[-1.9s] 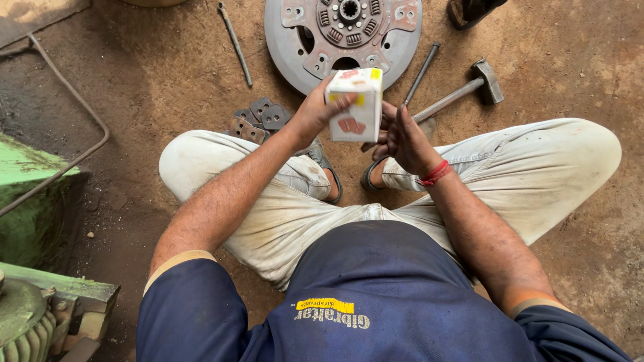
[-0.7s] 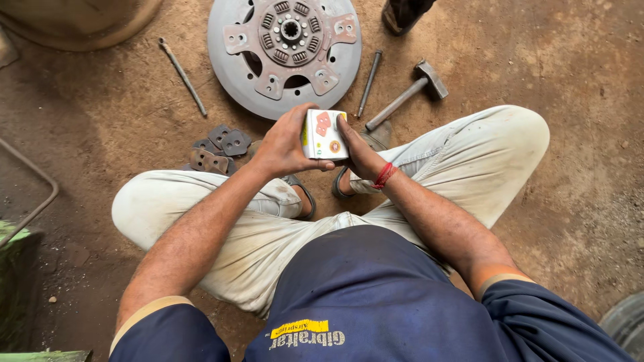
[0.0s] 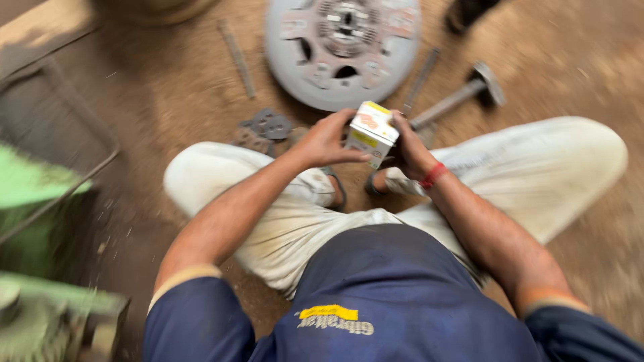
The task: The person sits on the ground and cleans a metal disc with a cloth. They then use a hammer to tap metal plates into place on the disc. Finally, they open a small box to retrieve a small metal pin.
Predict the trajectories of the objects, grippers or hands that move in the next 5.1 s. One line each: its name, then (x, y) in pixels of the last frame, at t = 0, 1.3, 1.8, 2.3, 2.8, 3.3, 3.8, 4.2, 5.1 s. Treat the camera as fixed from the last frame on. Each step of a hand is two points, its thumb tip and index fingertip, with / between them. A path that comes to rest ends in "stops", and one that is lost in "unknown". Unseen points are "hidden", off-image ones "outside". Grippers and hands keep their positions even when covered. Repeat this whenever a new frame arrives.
small white and yellow box: (371, 134) (365, 143) (370, 143) (374, 135) (363, 135) (370, 131) (372, 136) (355, 130) (360, 80)
left hand: (366, 155)/(360, 110) (347, 97)/(374, 123) (359, 134)/(375, 108) (352, 104)/(373, 129) (351, 107)/(364, 130) (363, 137)/(355, 97) (372, 158)/(361, 101) (354, 154)/(352, 103) (359, 113)/(364, 71)
right hand: (396, 114)/(374, 125) (388, 133)/(357, 168) (390, 130)/(369, 159) (415, 115)/(385, 111) (398, 128)/(384, 111) (404, 119)/(398, 101) (398, 113)/(385, 112) (369, 133)/(369, 126) (357, 151)/(364, 150)

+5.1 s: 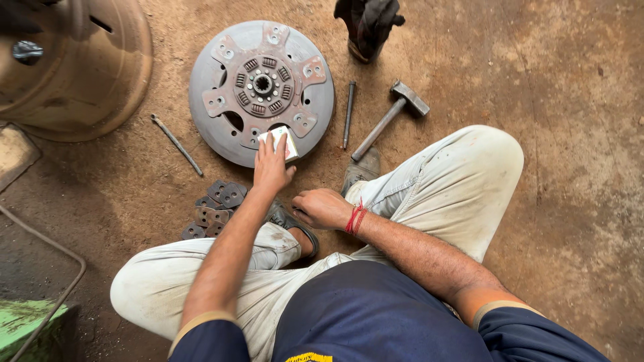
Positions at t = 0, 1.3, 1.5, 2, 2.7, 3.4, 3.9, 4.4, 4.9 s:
dark cloth rag: (368, 18) (368, 18) (368, 18) (368, 18) (379, 24) (287, 176) (263, 177) (273, 168) (265, 172)
left hand: (293, 171)/(283, 134) (297, 218)/(289, 199) (298, 219)/(290, 201) (300, 225)/(288, 207) (305, 228)/(293, 212) (235, 149)/(270, 139) (236, 152)/(259, 158) (226, 156)/(262, 150) (222, 160)/(247, 149)
right hand: (296, 214)/(303, 210) (305, 226)/(308, 220) (305, 227)/(308, 220) (321, 171)/(322, 166) (367, 42)/(374, 31) (246, 164)/(247, 153) (227, 237)/(202, 177) (263, 155)/(261, 151) (251, 212)/(222, 197)

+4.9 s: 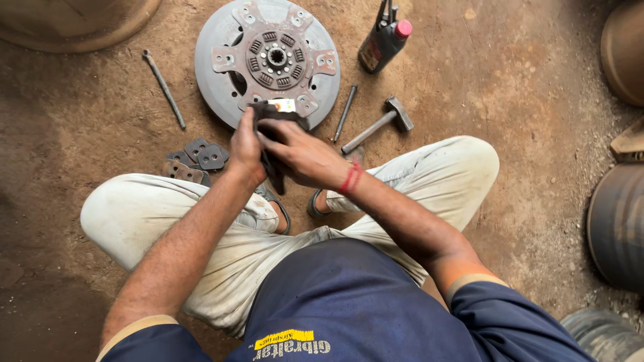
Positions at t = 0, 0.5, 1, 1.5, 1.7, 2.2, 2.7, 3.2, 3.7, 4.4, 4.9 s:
dark cloth rag: (274, 136) (309, 132) (401, 104) (384, 113) stops
metal chisel-like tool: hidden hidden (379, 22) (379, 22) (379, 22) (378, 20) (376, 22) (391, 18) outside (310, 104) (303, 124)
left hand: (245, 106)/(271, 105) (310, 131)/(323, 120) (298, 196)/(287, 182) (298, 193)/(288, 180) (297, 193)/(288, 181) (296, 196)/(288, 183) (297, 198)/(289, 184) (297, 197)/(289, 183) (301, 183)/(293, 175) (292, 102)/(306, 105) (285, 110)/(297, 112)
right hand: (274, 161)/(254, 136) (318, 111)/(313, 97) (396, 86)/(406, 78) (401, 82)/(405, 76) (406, 48)/(406, 46) (391, 24)/(390, 10) (392, 25)/(391, 18) (396, 14)/(397, 7) outside (338, 126)/(341, 110) (356, 127)/(355, 110)

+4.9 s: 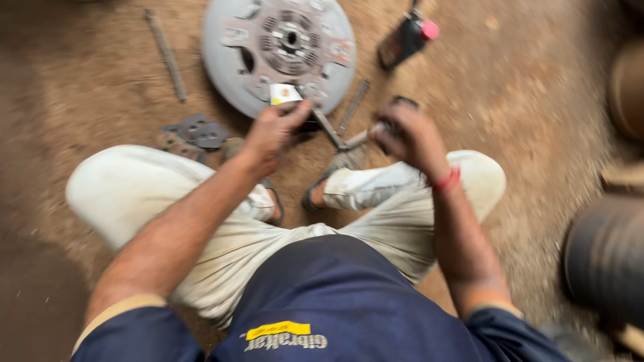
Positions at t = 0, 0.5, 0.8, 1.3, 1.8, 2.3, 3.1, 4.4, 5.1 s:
dark cloth rag: (402, 109) (404, 116) (401, 115) (444, 64) (368, 147) (355, 154) (361, 145) (363, 139) (354, 118)
left hand: (308, 104)/(319, 107) (314, 108)/(322, 113) (313, 105)/(321, 109) (313, 104)/(321, 108) (324, 111)/(327, 115) (333, 145)/(328, 120) (341, 153)/(346, 169) (351, 182)/(327, 167) (337, 162)/(326, 160)
right hand: (378, 132)/(380, 114) (379, 123)/(382, 114) (375, 122)/(388, 113) (499, 62)/(500, 49) (383, 119)/(358, 110) (375, 128)/(358, 122) (378, 124)/(365, 118) (380, 123)/(365, 120) (355, 133)/(351, 128)

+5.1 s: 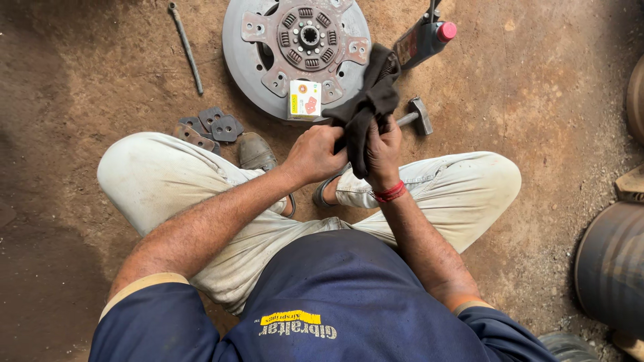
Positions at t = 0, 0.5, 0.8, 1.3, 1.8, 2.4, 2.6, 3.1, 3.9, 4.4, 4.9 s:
dark cloth rag: (369, 106) (380, 117) (379, 119) (388, 134) (359, 140) (356, 137) (353, 133) (355, 138) (324, 141) (401, 118) (401, 110)
metal chisel-like tool: hidden hidden hidden (355, 116) (326, 95) (302, 94) (296, 89) (313, 100) (306, 126) (303, 112) (336, 130)
left hand: (352, 147)/(341, 146) (358, 156)/(357, 155) (361, 156)/(356, 152) (355, 136)/(367, 140) (346, 118)/(358, 124) (310, 81)/(335, 95) (300, 71)/(332, 83) (316, 85)/(354, 88) (304, 96)/(331, 107) (311, 103)/(323, 115) (340, 140)/(346, 138)
right hand: (370, 120)/(366, 115) (389, 110)/(384, 107) (402, 113)/(388, 104) (405, 112)/(386, 103) (361, 136)/(360, 132) (397, 131)/(361, 118) (403, 127)/(358, 111) (380, 131)/(360, 117) (346, 145)/(353, 136) (403, 114)/(415, 102) (347, 128)/(336, 124)

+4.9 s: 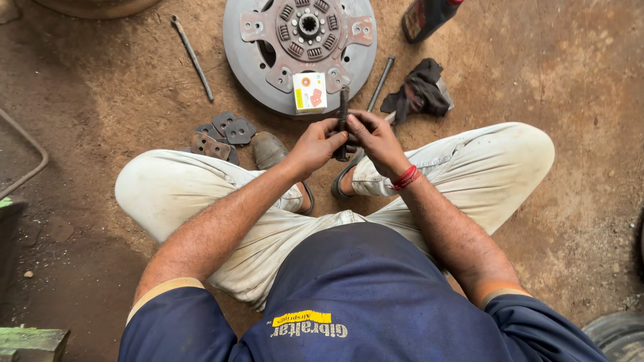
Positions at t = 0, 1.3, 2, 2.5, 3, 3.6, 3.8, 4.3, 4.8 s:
small white and yellow box: (310, 92) (310, 92) (320, 85) (321, 81) (323, 73) (325, 86) (323, 81) (322, 84) (320, 79)
metal chisel-like tool: (342, 123) (350, 95) (336, 85) (336, 91) (341, 87) (342, 85) (340, 85) (340, 87) (362, 77)
left hand: (347, 132)/(354, 129) (321, 150)/(312, 130) (313, 111)/(311, 64) (315, 104)/(315, 61) (321, 98)/(322, 62) (314, 104)/(321, 67) (318, 104)/(316, 65) (313, 107)/(312, 67) (323, 92)/(296, 68)
right hand: (352, 119)/(343, 116) (345, 98)/(353, 92) (323, 108)/(345, 84) (326, 101)/(344, 91) (331, 94)/(350, 88) (328, 108)/(348, 89) (328, 107)/(346, 88) (325, 109)/(345, 91) (347, 80)/(355, 76)

